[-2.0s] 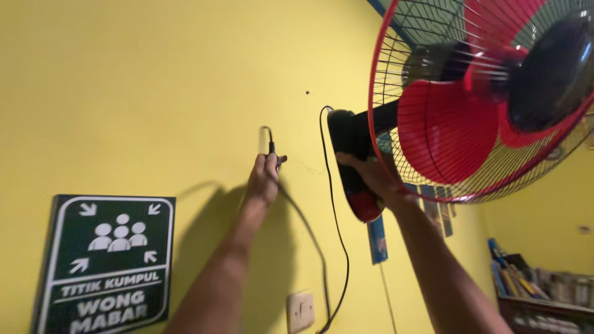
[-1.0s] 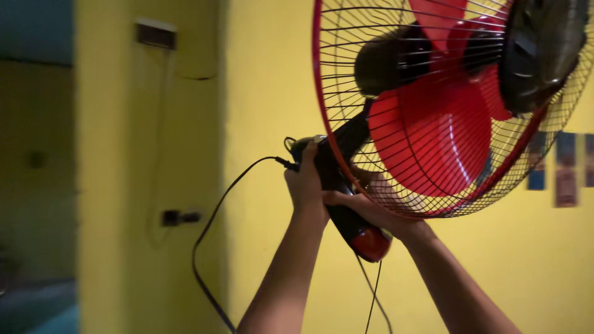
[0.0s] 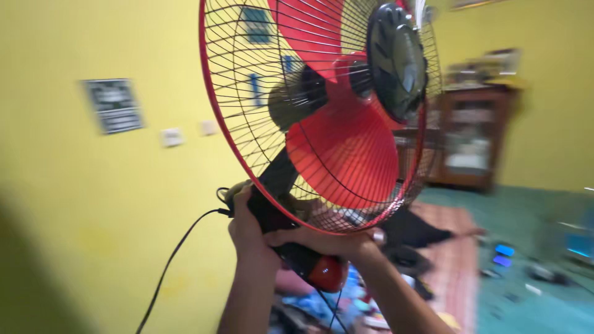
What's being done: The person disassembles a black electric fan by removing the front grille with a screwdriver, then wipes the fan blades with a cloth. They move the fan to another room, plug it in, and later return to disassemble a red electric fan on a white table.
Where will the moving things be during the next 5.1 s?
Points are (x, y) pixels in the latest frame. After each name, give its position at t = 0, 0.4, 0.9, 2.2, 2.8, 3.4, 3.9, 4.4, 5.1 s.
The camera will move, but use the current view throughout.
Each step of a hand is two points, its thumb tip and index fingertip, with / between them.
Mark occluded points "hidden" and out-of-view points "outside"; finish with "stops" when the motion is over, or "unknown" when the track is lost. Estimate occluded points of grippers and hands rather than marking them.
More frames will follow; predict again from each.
red and black electric fan: (320, 125) (555, 162) outside hidden hidden hidden hidden hidden hidden
left hand: (245, 191)/(263, 189) (406, 201)/(417, 207) outside outside unknown
right hand: (267, 241)/(268, 227) (439, 260)/(434, 246) outside outside unknown

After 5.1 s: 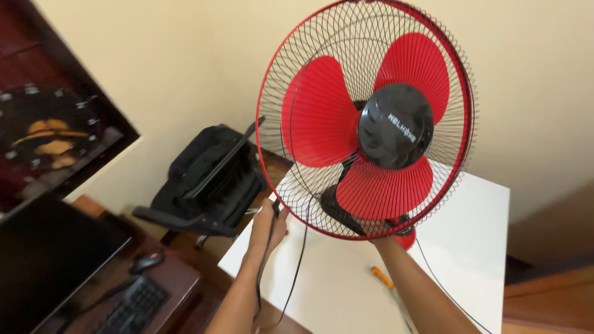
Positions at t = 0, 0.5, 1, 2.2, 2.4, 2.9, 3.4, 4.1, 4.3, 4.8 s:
red and black electric fan: (367, 130) (380, 149) (358, 143) (353, 139) (353, 142) (353, 142) (353, 142) (353, 142) (349, 137) (351, 129)
orange-handled screwdriver: (387, 282) (387, 282) (387, 282) (387, 282) (387, 282) (383, 272) (370, 276) (403, 91) (410, 76) (393, 67)
left hand: (287, 210)/(276, 211) (266, 196)/(274, 204) (268, 177)/(285, 183) (270, 200)/(276, 206) (290, 228)/(293, 239) (342, 256)/(330, 234) (343, 183)/(348, 184) (348, 68)/(347, 67) (363, 79)/(357, 92) (342, 70)/(341, 79)
right hand: (358, 211)/(358, 198) (352, 214)/(355, 202) (350, 216)/(354, 204) (366, 221)/(370, 215) (360, 223)/(360, 223) (380, 277)/(382, 268) (363, 270)/(365, 270) (407, 104)/(407, 100) (426, 86)/(421, 86) (399, 80)/(398, 77)

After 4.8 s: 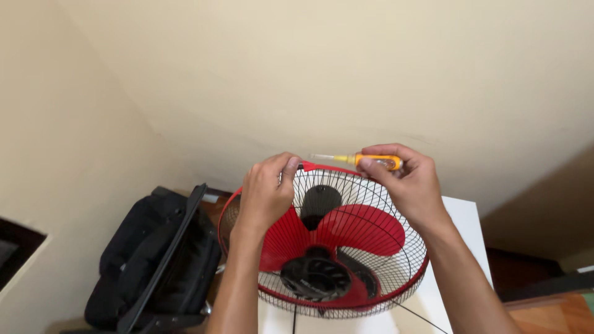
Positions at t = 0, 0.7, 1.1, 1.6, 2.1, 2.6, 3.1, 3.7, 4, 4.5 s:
red and black electric fan: (323, 243) (341, 248) (347, 246) (350, 248) (349, 250) (350, 246) (346, 244) stops
orange-handled screwdriver: (359, 161) (369, 178) (368, 176) (372, 174) (366, 171) (369, 164) (383, 162) (369, 160) (389, 162) (372, 160)
left hand: (296, 157)/(296, 162) (305, 158)/(305, 164) (305, 159)/(313, 164) (309, 155)/(313, 161) (310, 156)/(310, 161) (311, 152)/(308, 157) (312, 149)/(309, 155) (315, 149)/(312, 157) stops
right hand: (366, 162)/(363, 154) (369, 164)/(373, 176) (364, 162)/(368, 174) (366, 168)/(370, 172) (376, 163)/(374, 174) (372, 153)/(370, 164) (366, 155)/(360, 149) (375, 144)/(376, 156) (374, 151)/(368, 138) (375, 147)/(379, 155)

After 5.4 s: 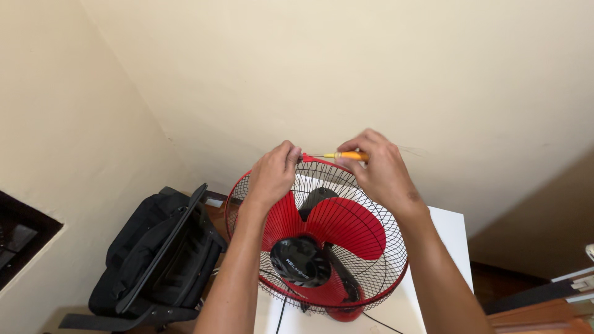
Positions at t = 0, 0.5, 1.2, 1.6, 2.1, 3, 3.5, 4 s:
orange-handled screwdriver: (340, 155) (341, 158) (338, 160) (345, 149) (354, 156) (339, 166) (340, 171) (350, 179)
left hand: (298, 146)/(292, 157) (298, 147)/(291, 158) (294, 148)/(291, 153) (292, 146)/(289, 154) (292, 149)/(288, 156) (291, 146)/(289, 159) (290, 148)/(287, 157) (286, 147)/(286, 159)
right hand: (335, 158)/(339, 151) (333, 164)/(335, 149) (342, 158)/(342, 159) (356, 152)/(360, 170) (329, 165)/(351, 172) (324, 168)/(341, 170) (326, 168)/(341, 173) (319, 191)/(358, 181)

